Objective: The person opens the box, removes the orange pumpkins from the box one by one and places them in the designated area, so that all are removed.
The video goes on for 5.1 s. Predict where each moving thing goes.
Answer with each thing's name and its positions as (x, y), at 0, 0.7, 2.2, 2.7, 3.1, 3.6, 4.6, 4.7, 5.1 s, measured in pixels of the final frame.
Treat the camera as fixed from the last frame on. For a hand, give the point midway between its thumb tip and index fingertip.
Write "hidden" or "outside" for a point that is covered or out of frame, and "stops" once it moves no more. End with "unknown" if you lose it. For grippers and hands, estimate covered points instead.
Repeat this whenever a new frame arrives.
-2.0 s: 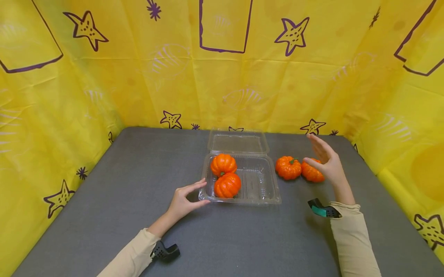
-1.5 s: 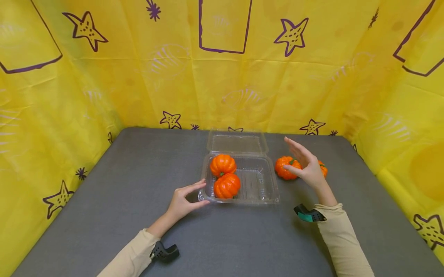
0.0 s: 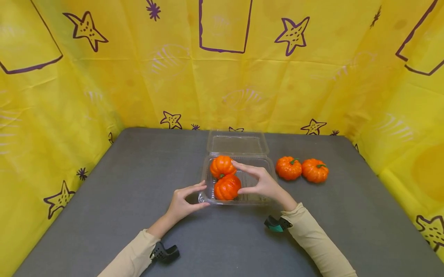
small orange pumpkin: (228, 188) (228, 188) (227, 184) (229, 185) (229, 184) (232, 185) (238, 185) (238, 184) (240, 181)
right hand: (233, 181) (230, 189) (229, 185) (232, 188) (232, 187) (234, 187) (240, 182) (241, 181) (244, 175)

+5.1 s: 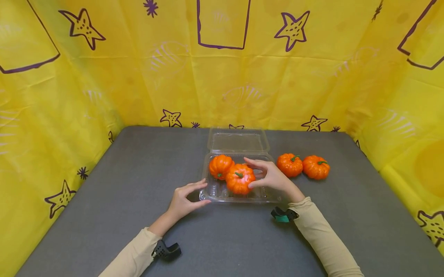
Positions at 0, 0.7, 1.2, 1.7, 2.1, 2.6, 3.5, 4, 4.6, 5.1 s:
small orange pumpkin: (240, 179) (243, 175) (251, 176) (263, 178) (270, 181) (280, 181) (294, 180) (295, 185) (296, 188) (297, 188)
right hand: (244, 173) (248, 172) (256, 172) (268, 173) (278, 175) (290, 176) (303, 179) (304, 183) (305, 186) (306, 187)

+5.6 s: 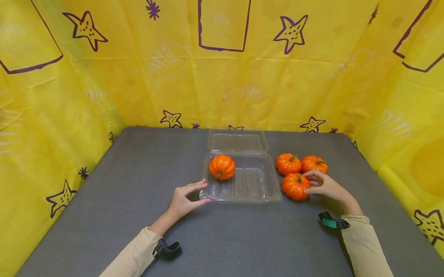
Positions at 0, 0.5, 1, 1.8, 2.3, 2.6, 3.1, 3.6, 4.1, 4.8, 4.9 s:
right hand: (303, 184) (306, 181) (304, 172) (280, 161) (255, 160) (235, 158) (223, 155) (220, 161) (220, 169) (222, 165) (222, 165)

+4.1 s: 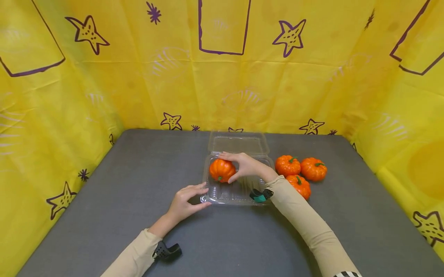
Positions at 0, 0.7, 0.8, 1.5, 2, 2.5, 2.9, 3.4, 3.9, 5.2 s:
small orange pumpkin: (223, 171) (223, 168) (223, 167) (222, 163) (226, 156) (230, 159) (238, 162) (247, 166) (261, 168) (291, 172)
right hand: (220, 170) (222, 167) (222, 166) (223, 160) (229, 151) (233, 155) (241, 159) (252, 163) (267, 166) (299, 170)

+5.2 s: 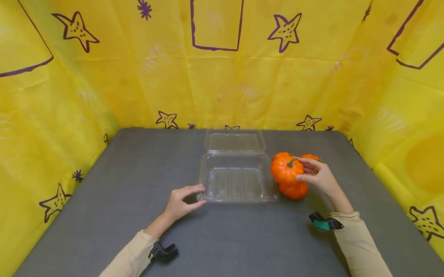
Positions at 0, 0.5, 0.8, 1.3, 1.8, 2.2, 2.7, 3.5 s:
small orange pumpkin: (287, 170) (308, 170) (312, 171) (317, 176) (323, 180) (323, 185) stops
right hand: (295, 168) (316, 168) (323, 170) (327, 173) (332, 178) (331, 182) (330, 185) (328, 186)

